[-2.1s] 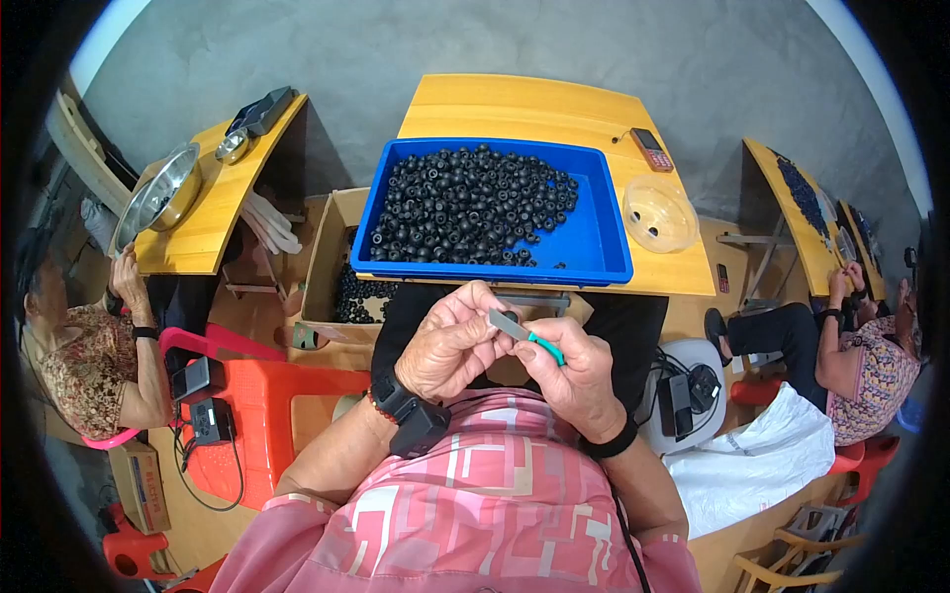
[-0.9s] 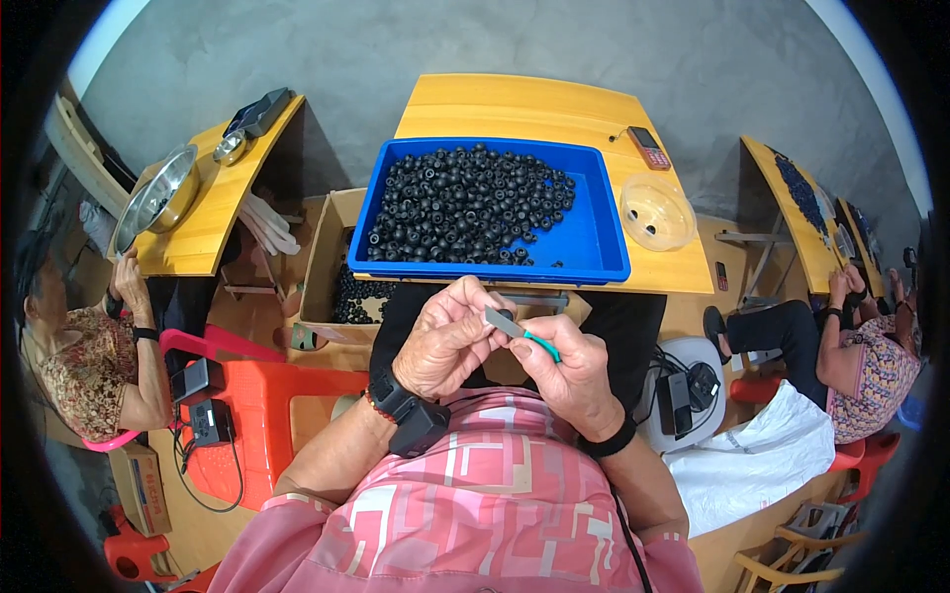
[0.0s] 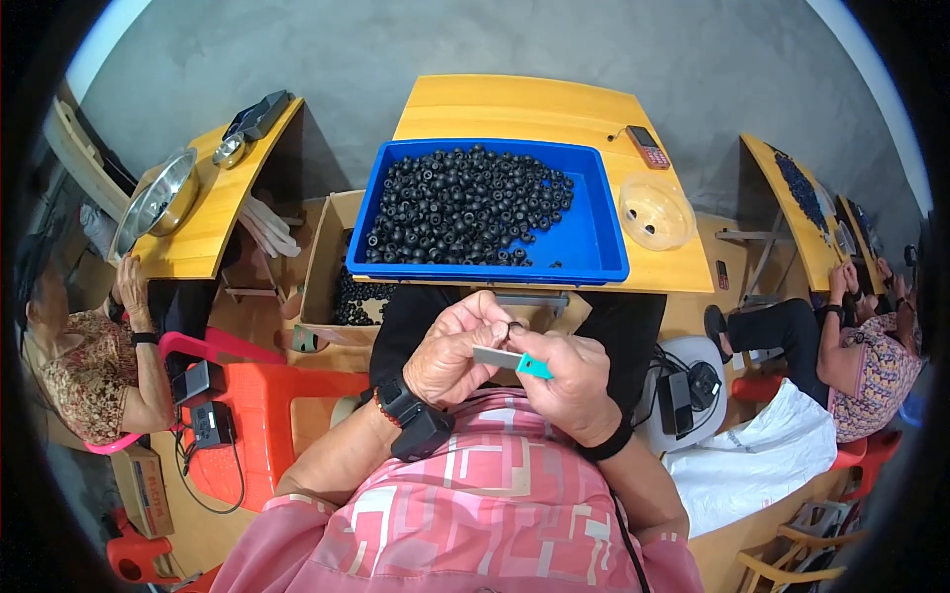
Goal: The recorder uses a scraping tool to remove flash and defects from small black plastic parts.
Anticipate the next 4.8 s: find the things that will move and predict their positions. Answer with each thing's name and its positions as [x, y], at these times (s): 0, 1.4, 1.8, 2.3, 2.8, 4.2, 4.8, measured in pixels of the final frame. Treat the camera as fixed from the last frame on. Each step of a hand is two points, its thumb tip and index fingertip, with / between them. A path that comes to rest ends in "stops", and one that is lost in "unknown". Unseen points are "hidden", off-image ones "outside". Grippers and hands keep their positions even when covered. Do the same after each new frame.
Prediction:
scraping knife with teal handle: [521, 362] [542, 337] [543, 319] [523, 338] [526, 335] [555, 311] [515, 360]
small round black plastic part: [514, 328] [514, 337] [503, 319] [499, 316] [502, 316] [495, 322] [503, 327]
left hand: [493, 326]/[500, 319] [496, 328]/[502, 323] [484, 316]/[487, 307] [477, 316]/[485, 307] [479, 318]/[488, 306] [477, 311]/[483, 309] [484, 317]/[490, 316]
right hand: [515, 357]/[518, 333] [518, 351]/[521, 332] [536, 332]/[536, 319] [513, 350]/[518, 335] [516, 345]/[521, 332] [541, 325]/[547, 312] [506, 367]/[501, 345]

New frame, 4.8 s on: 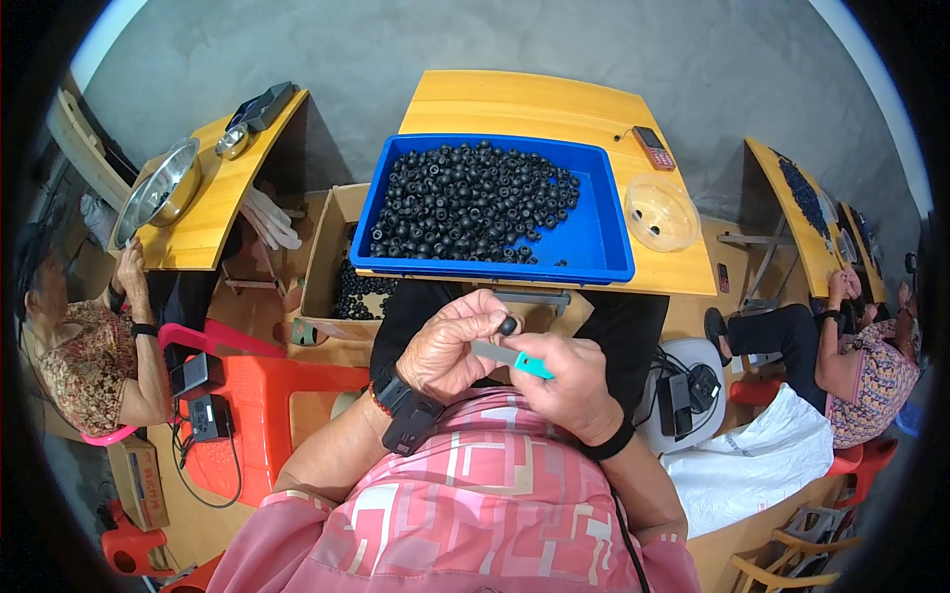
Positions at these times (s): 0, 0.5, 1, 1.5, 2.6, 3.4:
scraping knife with teal handle: [520, 359] [549, 328] [543, 329] [556, 315] [526, 338] [564, 311]
small round black plastic part: [508, 325] [515, 336] [513, 337] [507, 330] [506, 322] [477, 290]
left hand: [489, 315]/[495, 314] [504, 321]/[506, 320] [509, 320]/[509, 322] [494, 317]/[499, 315] [484, 313]/[494, 312] [463, 279]/[469, 275]
right hand: [510, 366]/[506, 343] [522, 334]/[532, 339] [518, 333]/[528, 343] [538, 321]/[544, 323] [515, 349]/[522, 337] [545, 316]/[554, 312]

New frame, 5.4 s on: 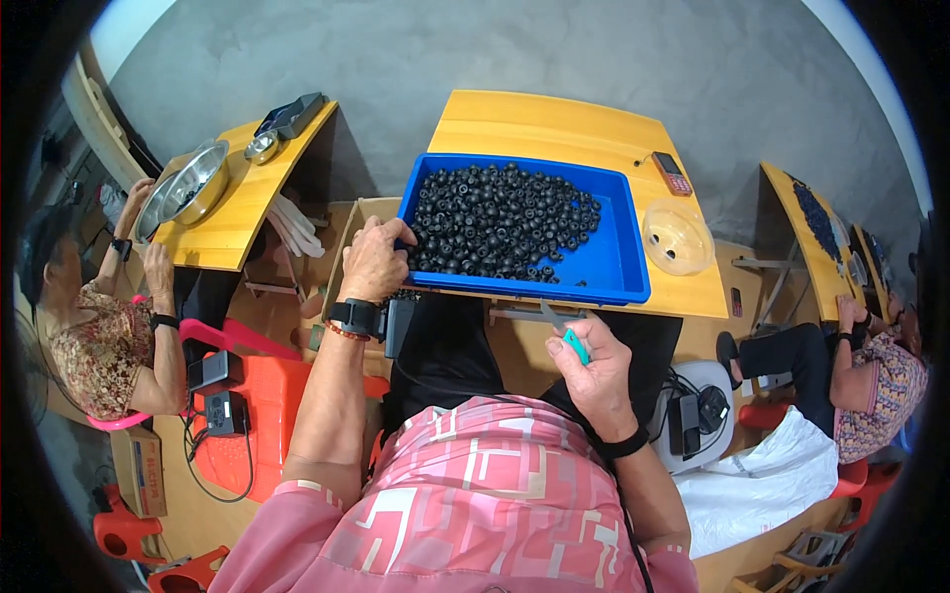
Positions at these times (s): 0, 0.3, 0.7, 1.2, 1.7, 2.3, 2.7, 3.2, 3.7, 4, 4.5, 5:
scraping knife with teal handle: [568, 337] [567, 333] [572, 335] [552, 349] [551, 350] [547, 353] [569, 333] [568, 349] [547, 374] [570, 346] [569, 351] [551, 352]
small round black plastic part: hidden [406, 234] [514, 308] [525, 325] [530, 330] [526, 332] [523, 337] [539, 342] [539, 341] [540, 342] [537, 350] [525, 332]
left hand: [396, 256]/[405, 241] [398, 244]/[401, 225] [500, 307]/[511, 299] [504, 325]/[521, 314] [507, 332]/[517, 321] [503, 332]/[513, 324] [508, 329]/[515, 328] [523, 337]/[523, 332] [522, 339]/[522, 334] [525, 336]/[521, 334] [522, 341]/[525, 337] [503, 333]/[511, 323]
right hand: [549, 341]/[563, 341] [549, 341]/[561, 340] [558, 345]/[564, 334] [541, 358]/[547, 345] [538, 361]/[544, 345] [534, 363]/[542, 350] [560, 341]/[565, 336] [535, 361]/[549, 339] [540, 369]/[544, 359] [538, 357]/[550, 346] stops

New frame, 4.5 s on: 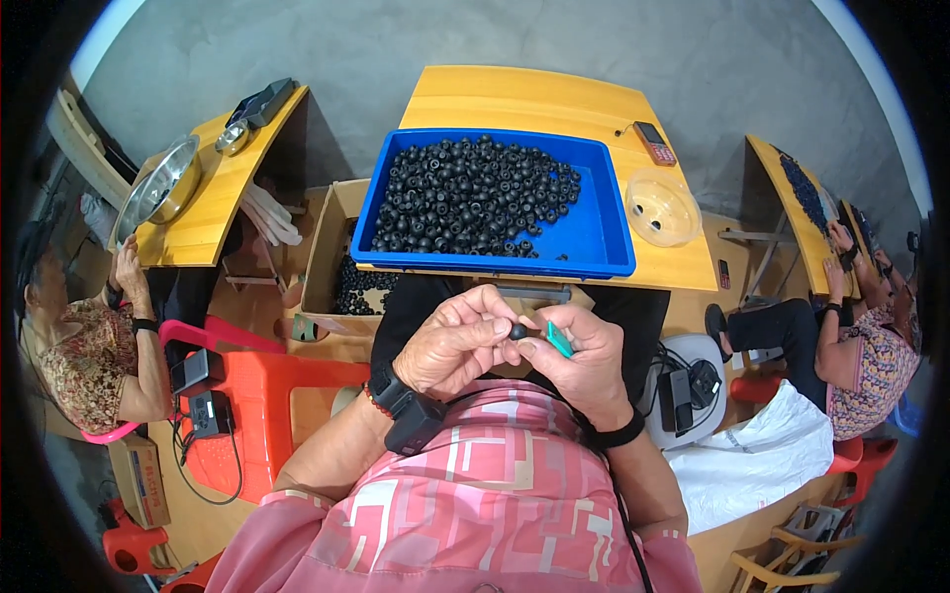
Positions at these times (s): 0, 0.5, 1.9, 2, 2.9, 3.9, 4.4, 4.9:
scraping knife with teal handle: [551, 331] [532, 332] [528, 332] [526, 331] [545, 327] [558, 310] stops
small round black plastic part: [517, 331] [504, 311] [504, 313] [504, 315] [517, 325] hidden hidden hidden
left hand: [500, 321]/[504, 317] [480, 313]/[489, 302] [480, 315]/[489, 306] [480, 315]/[489, 305] [503, 320]/[505, 314] [318, 230]/[305, 223] [395, 245]/[383, 240] [398, 250]/[388, 244]
right hand: [523, 342]/[527, 324] [526, 341]/[527, 326] [520, 341]/[523, 331] [519, 342]/[522, 333] [518, 337]/[525, 323] [536, 317]/[538, 323] stops

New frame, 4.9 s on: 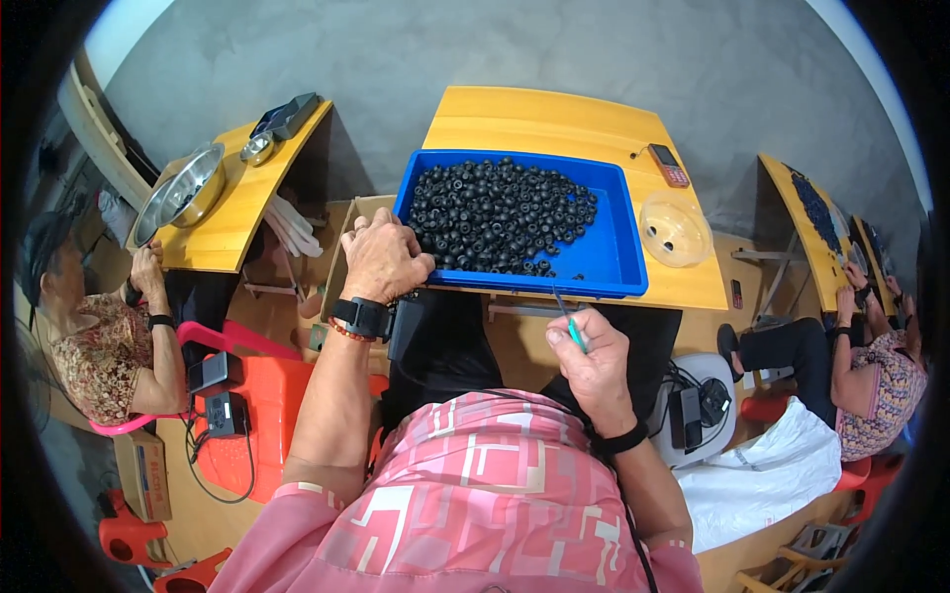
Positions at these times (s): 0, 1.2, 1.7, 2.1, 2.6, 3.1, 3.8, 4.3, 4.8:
scraping knife with teal handle: [572, 326] [571, 326] [569, 327] [581, 325] [573, 335] [563, 344] [572, 338] [553, 348] [546, 349]
small round black plastic part: hidden hidden [426, 247] [536, 335] [536, 333] [533, 340] [533, 348] [519, 328] [525, 329]
left hand: [421, 266]/[411, 260] [423, 261]/[420, 260] [420, 258]/[423, 247] [536, 344]/[524, 327] [537, 342]/[529, 323] [525, 335]/[533, 329] [526, 339]/[521, 331] [506, 324]/[509, 314] [504, 328]/[513, 317]
right hand: [551, 331]/[553, 337] [550, 333]/[552, 337] [550, 333]/[552, 337] [556, 332]/[554, 326] [547, 345]/[548, 342] [529, 352]/[544, 347] [545, 345]/[544, 344] [539, 358]/[546, 347] [532, 361]/[540, 350]

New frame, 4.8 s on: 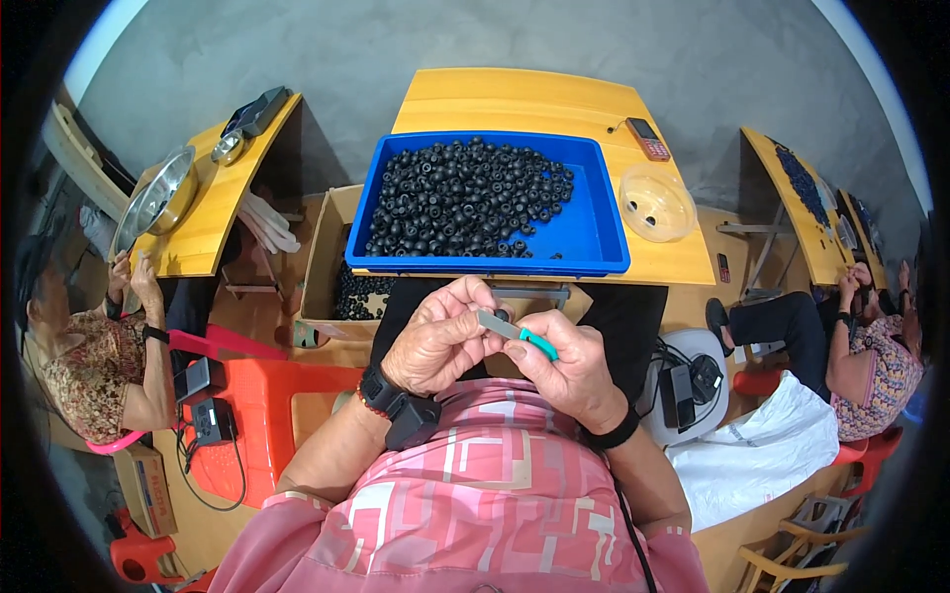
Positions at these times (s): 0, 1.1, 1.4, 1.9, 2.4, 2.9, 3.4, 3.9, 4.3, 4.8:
scraping knife with teal handle: [524, 334] [523, 333] [524, 333] [523, 333] [524, 332] [558, 307] [521, 353] [538, 327] stops
small round black plastic part: [500, 314] [501, 314] [500, 314] [500, 314] [500, 313] [497, 315] [509, 322] [508, 320] [513, 324] [514, 333]
left hand: [478, 315]/[487, 303] [477, 314]/[488, 302] [477, 314]/[486, 304] [478, 315]/[487, 303] [477, 314]/[486, 303] [481, 307]/[479, 308] [492, 318]/[494, 315] [493, 315]/[489, 313] [498, 323]/[495, 315] [495, 323]/[501, 322]
right hand: [510, 348]/[517, 336] [511, 346]/[516, 336] [510, 346]/[518, 336] [510, 346]/[517, 337] [510, 344]/[517, 335] [540, 315]/[543, 303] [511, 349]/[513, 334] [507, 340]/[522, 322] [509, 339]/[524, 321] [509, 348]/[515, 326]

